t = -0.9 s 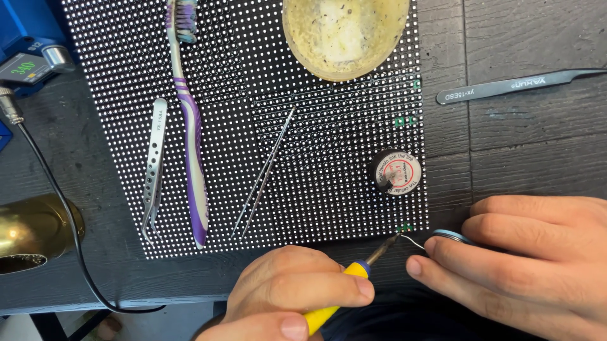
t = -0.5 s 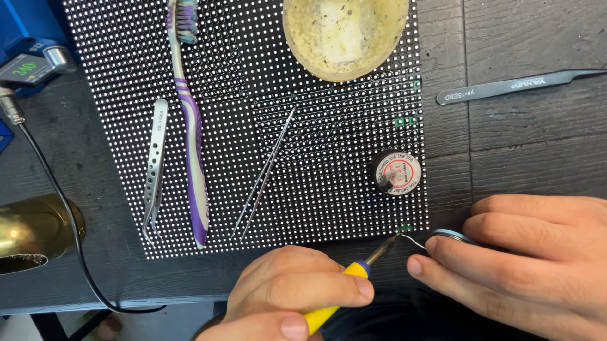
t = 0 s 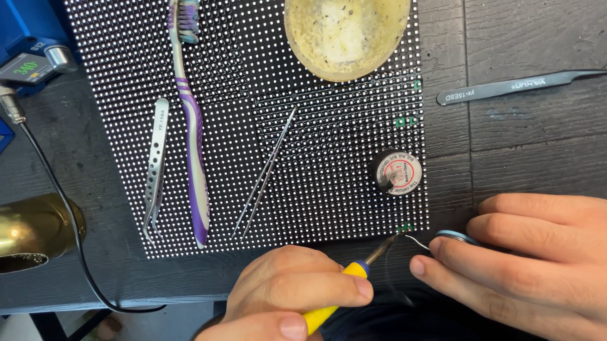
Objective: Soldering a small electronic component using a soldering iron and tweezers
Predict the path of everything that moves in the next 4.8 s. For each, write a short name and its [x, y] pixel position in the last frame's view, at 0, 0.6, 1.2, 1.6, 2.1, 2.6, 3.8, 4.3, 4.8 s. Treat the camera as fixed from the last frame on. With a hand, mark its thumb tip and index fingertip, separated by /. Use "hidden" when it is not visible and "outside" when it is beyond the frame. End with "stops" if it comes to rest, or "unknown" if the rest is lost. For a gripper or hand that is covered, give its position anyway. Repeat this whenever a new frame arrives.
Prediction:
yellow and blue soldering iron: [322, 312] [319, 313] [321, 313] [322, 314] [320, 315] [317, 316] [307, 321] [306, 323] outside
small blue spool of solder wire: [456, 239] [456, 239] [456, 239] [457, 239] [456, 240] [456, 240] [448, 235] [449, 236] [501, 233]
left hand: [322, 323]/[295, 322] [297, 330]/[284, 330] [303, 328]/[287, 329] [311, 329]/[284, 330] [311, 326]/[279, 332] [312, 326]/[280, 329] [314, 318]/[310, 307] [312, 330]/[284, 328] unknown
right hand: [450, 266]/[417, 264] [450, 266]/[418, 264] [450, 266]/[418, 264] [449, 267]/[416, 264] [453, 266]/[417, 263] [452, 265]/[417, 264] [451, 267]/[411, 256] [450, 268]/[413, 258] [454, 228]/[458, 190]

